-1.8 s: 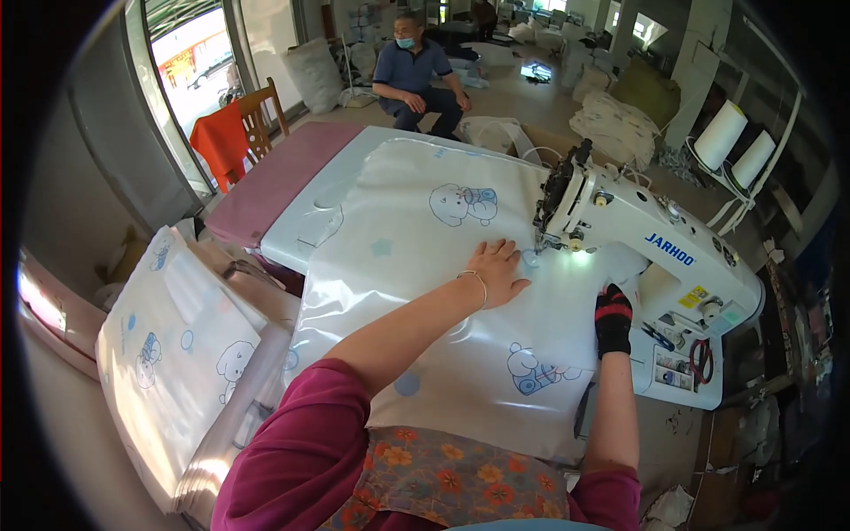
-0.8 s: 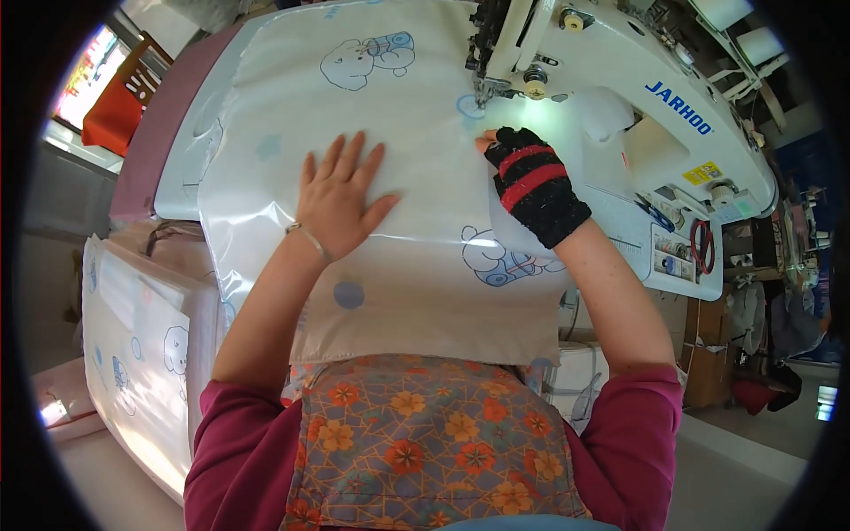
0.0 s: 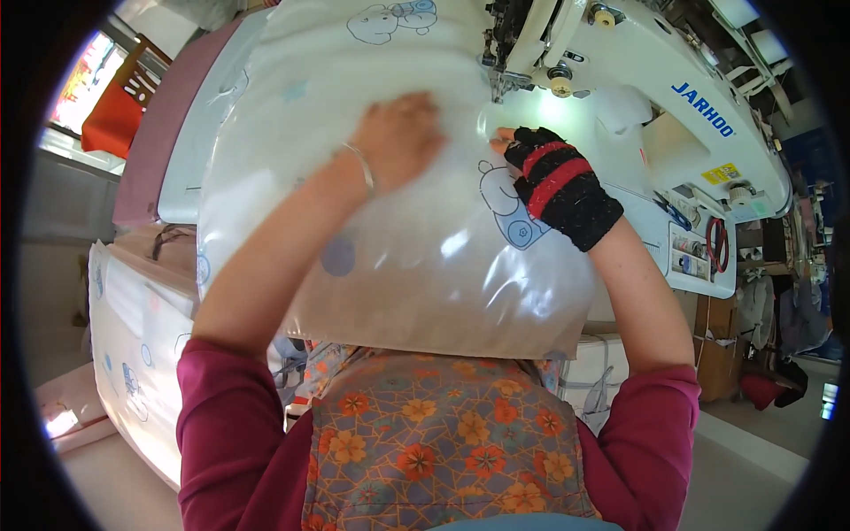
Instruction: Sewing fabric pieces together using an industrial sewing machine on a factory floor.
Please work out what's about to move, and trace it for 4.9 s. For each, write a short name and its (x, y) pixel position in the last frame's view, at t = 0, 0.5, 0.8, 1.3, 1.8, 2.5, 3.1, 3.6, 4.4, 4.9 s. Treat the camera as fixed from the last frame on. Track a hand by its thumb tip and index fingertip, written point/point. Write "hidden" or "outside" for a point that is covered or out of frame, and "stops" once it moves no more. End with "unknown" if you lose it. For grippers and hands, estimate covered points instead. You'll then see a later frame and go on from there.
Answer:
white cartoon-printed plastic fabric sheet: (392, 146) (413, 145) (403, 146) (405, 115) (417, 86) (425, 93) (415, 79) (407, 70) stops
left hand: (442, 144)/(434, 105) (497, 181)/(479, 126) (489, 183)/(477, 126) (486, 145)/(480, 95) (485, 177)/(489, 121) (496, 272)/(505, 196) (413, 141)/(395, 98) (437, 190)/(437, 146) (458, 263)/(473, 243) (454, 263)/(470, 245)
right hand: (521, 170)/(498, 148) (584, 159)/(583, 132) (532, 195)/(515, 178) (535, 180)/(513, 160) (532, 169)/(509, 144) (552, 141)/(536, 122) (437, 175)/(421, 129) (467, 270)/(439, 225) (499, 244)/(490, 223) (498, 244)/(492, 222)

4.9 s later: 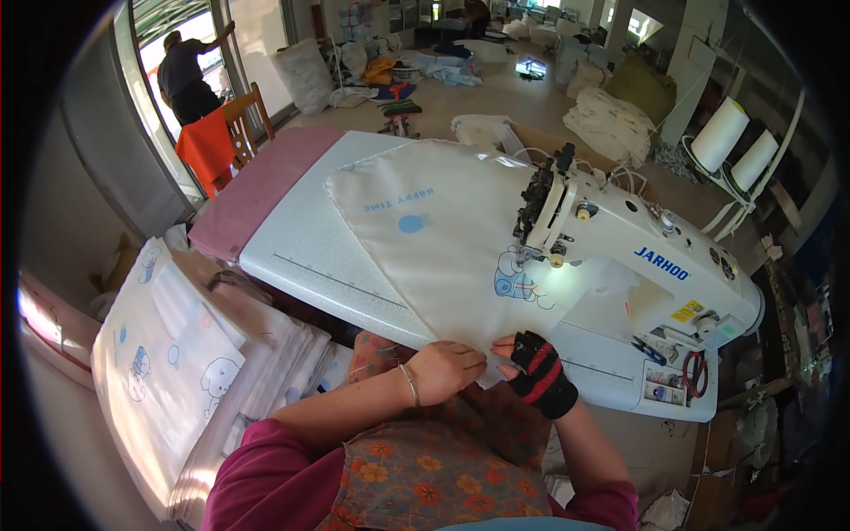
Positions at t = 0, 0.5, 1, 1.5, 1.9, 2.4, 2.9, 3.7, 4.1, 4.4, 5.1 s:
left hand: (466, 378)/(481, 367) (478, 375)/(487, 362) (495, 332)/(493, 308) (483, 315)/(481, 275) unknown
right hand: (501, 368)/(499, 352) (497, 389)/(497, 348) (493, 362)/(490, 349) (483, 366)/(482, 353) (486, 367)/(479, 357) (482, 371)/(473, 360) (475, 368)/(467, 355) (468, 370)/(464, 358) (468, 371)/(460, 359) stops

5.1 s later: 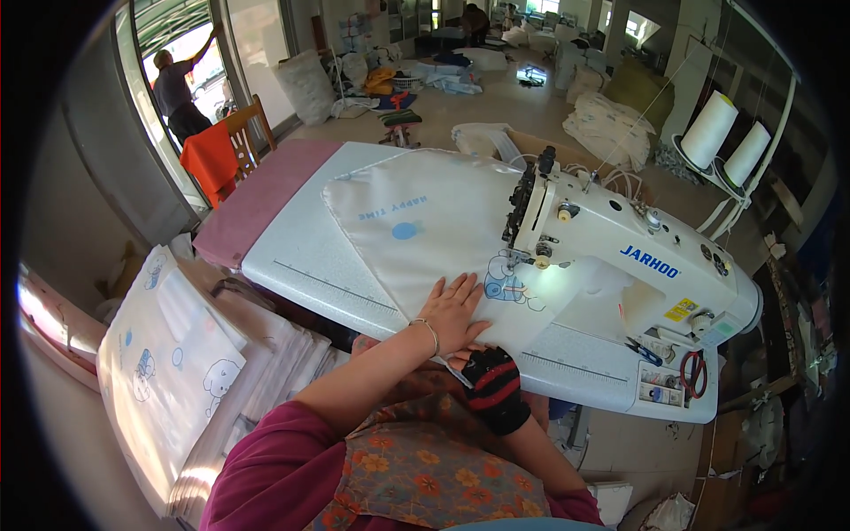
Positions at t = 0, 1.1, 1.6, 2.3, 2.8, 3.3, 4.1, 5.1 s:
white cartoon-printed plastic fabric sheet: (453, 239) (453, 239) (452, 239) (453, 240) (453, 238) (454, 239) (455, 250) (471, 241)
right hand: (461, 373)/(450, 362) (460, 374)/(450, 362) (461, 374)/(451, 362) (461, 373)/(451, 361) (459, 373)/(452, 362) (458, 373)/(453, 363) (529, 321)/(522, 314) (538, 313)/(526, 298)

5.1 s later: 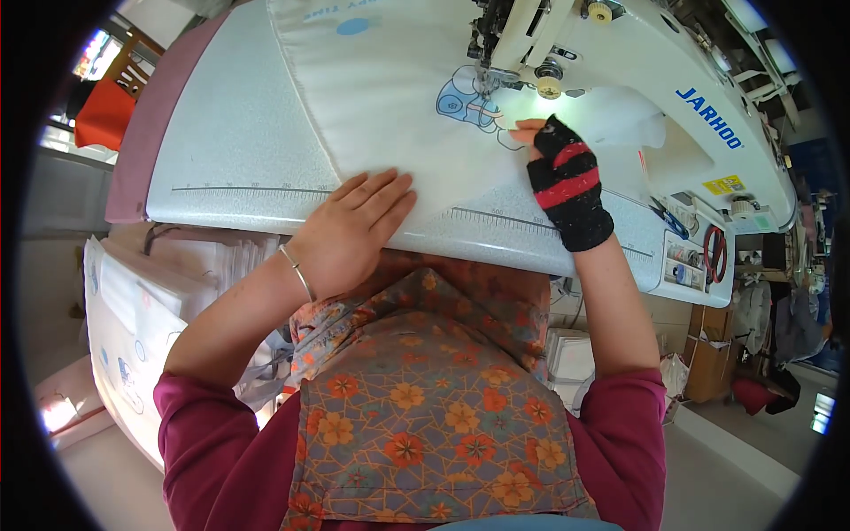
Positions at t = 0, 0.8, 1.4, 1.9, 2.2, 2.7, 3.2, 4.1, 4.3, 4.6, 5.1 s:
white cartoon-printed plastic fabric sheet: (418, 66) (422, 66) (412, 55) (374, 78) (327, 102) (323, 95) (335, 50) outside (199, 19) hidden hidden
white cartoon-printed plastic fabric sheet: (133, 358) (133, 358) (133, 358) (133, 358) (133, 358) (133, 358) (133, 358) (133, 358) (133, 358) (133, 358) (145, 380)
left hand: (383, 237)/(407, 193) (312, 129)/(345, 111) (324, 85)/(358, 70) (368, 199)/(376, 187) (461, 240)/(463, 225) (456, 218)/(474, 182) (445, 136)/(469, 116) (393, 70)/(382, 41) (331, 172)/(315, 122) (205, 329)/(170, 316) (184, 317)/(173, 309)
right hand: (533, 158)/(514, 139) (491, 186)/(478, 144) (489, 148)/(495, 111) (501, 127)/(507, 94) (503, 149)/(489, 122) (505, 157)/(481, 133) (499, 154)/(479, 125) (509, 143)/(493, 129) (513, 133)/(502, 127) (517, 125)/(503, 117) (525, 122)/(511, 113)

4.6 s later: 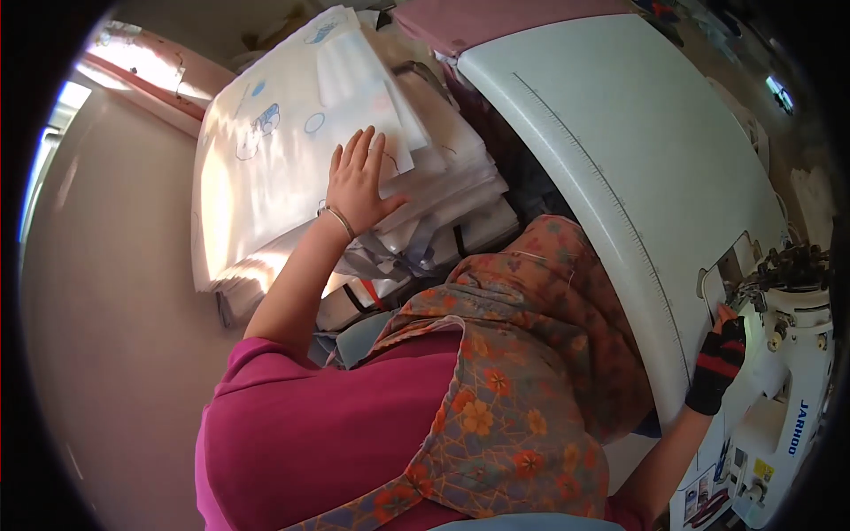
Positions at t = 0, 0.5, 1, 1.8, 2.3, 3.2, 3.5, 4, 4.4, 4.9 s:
white cartoon-printed plastic fabric sheet: (290, 146) (286, 145) (288, 141) (288, 140) (306, 120) (533, 148) (547, 145) (536, 144) stops
left hand: (404, 182)/(391, 139) (391, 151)/(388, 135) (386, 152)/(384, 140) (363, 132)/(356, 134) (426, 37)/(422, 37) (705, 161)/(706, 153) (712, 154)/(710, 147) (703, 150)/(697, 142) (706, 151)/(708, 146) (692, 172)/(702, 158)
right hand: (720, 320)/(720, 306) (723, 322)/(722, 307) (722, 326)/(722, 310) (722, 324)/(721, 308) (671, 323)/(674, 299) (590, 294)/(604, 267) (666, 251)/(687, 235) (652, 235)/(667, 212) (646, 235)/(655, 216) (702, 200)/(697, 202)

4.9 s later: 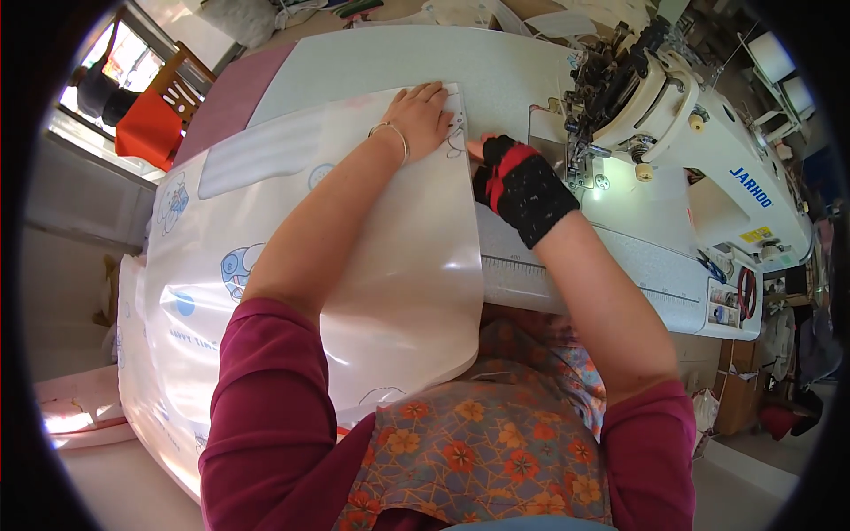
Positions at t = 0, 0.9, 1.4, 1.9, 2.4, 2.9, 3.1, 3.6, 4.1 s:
white cartoon-printed plastic fabric sheet: (299, 265) (344, 317) (362, 314) (328, 309) (322, 318) (321, 314) (326, 299) (349, 310) (367, 321)
left hand: (445, 115)/(443, 92) (541, 205)/(548, 174) (551, 196)/(560, 167) (535, 186)/(534, 159) (207, 224)/(195, 224) (188, 240)/(183, 235) (169, 254)/(163, 251) (223, 166)/(201, 147) (556, 249)/(561, 209)
right hand: (466, 135)/(469, 135) (496, 374)/(486, 355) (519, 353)/(507, 326) (530, 347)/(532, 295) (535, 367)/(528, 306) (507, 382)/(502, 334) (514, 394)/(511, 358) (501, 388)/(496, 361) (496, 399)/(488, 376)

